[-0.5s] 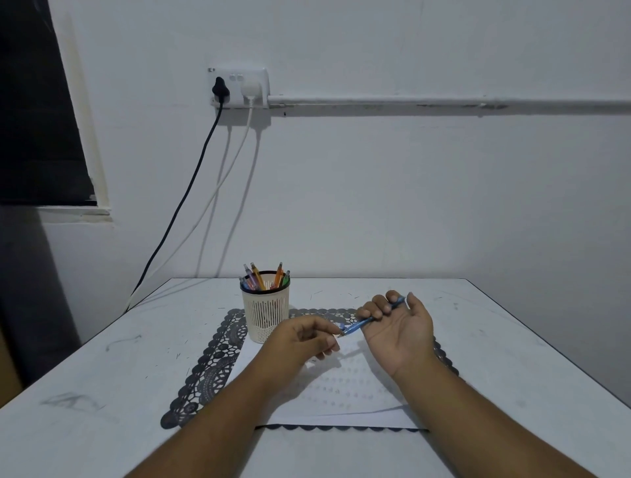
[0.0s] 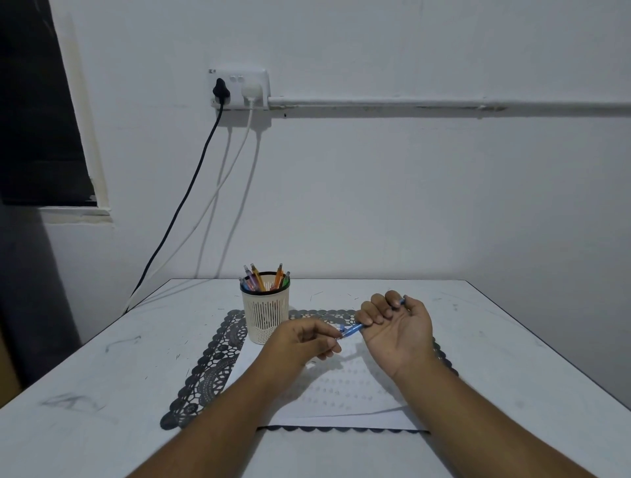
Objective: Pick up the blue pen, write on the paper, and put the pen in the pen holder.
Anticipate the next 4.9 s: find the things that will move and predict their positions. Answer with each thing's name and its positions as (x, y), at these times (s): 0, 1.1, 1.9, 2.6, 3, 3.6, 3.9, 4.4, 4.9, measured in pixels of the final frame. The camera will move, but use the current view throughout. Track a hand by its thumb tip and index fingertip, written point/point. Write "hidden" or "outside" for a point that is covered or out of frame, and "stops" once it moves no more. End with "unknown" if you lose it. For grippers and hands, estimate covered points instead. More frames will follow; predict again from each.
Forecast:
blue pen: (372, 319) (348, 306) (288, 344) (287, 347) (290, 345) (292, 344) (295, 341) (287, 354) (290, 352)
left hand: (332, 342)/(339, 336) (252, 378)/(261, 346) (246, 403)/(266, 351) stops
right hand: (395, 298)/(397, 309) (322, 315)/(317, 317) (267, 375)/(266, 366) (267, 378)/(267, 370) (269, 373)/(269, 367) (271, 374)/(273, 367) (273, 370)/(274, 364) (267, 385)/(264, 378) (269, 384)/(269, 377)

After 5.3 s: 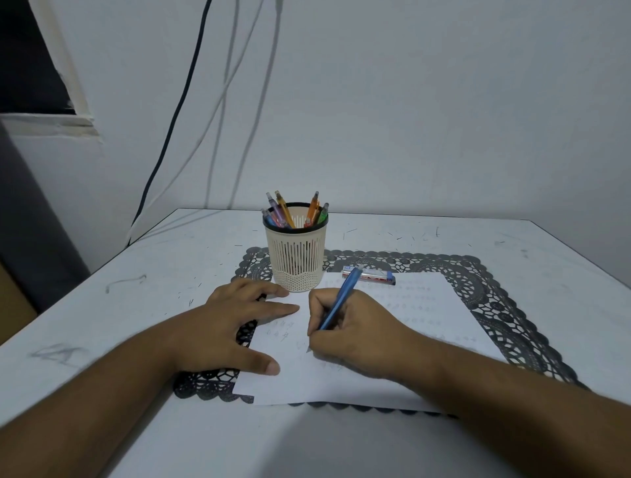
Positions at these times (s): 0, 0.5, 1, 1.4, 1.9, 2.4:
blue pen: (337, 306) (338, 305) (343, 290) (342, 291) (369, 249) (347, 172)
left hand: (278, 368)/(299, 304) (279, 369)/(299, 304) (278, 368)/(298, 304) (285, 356)/(300, 304) (268, 247)/(246, 217) (329, 276)/(291, 216)
right hand: (310, 343)/(312, 338) (311, 340)/(314, 336) (313, 314)/(314, 311) (315, 312)/(318, 310) (347, 249)/(353, 232) (353, 153)/(353, 149)

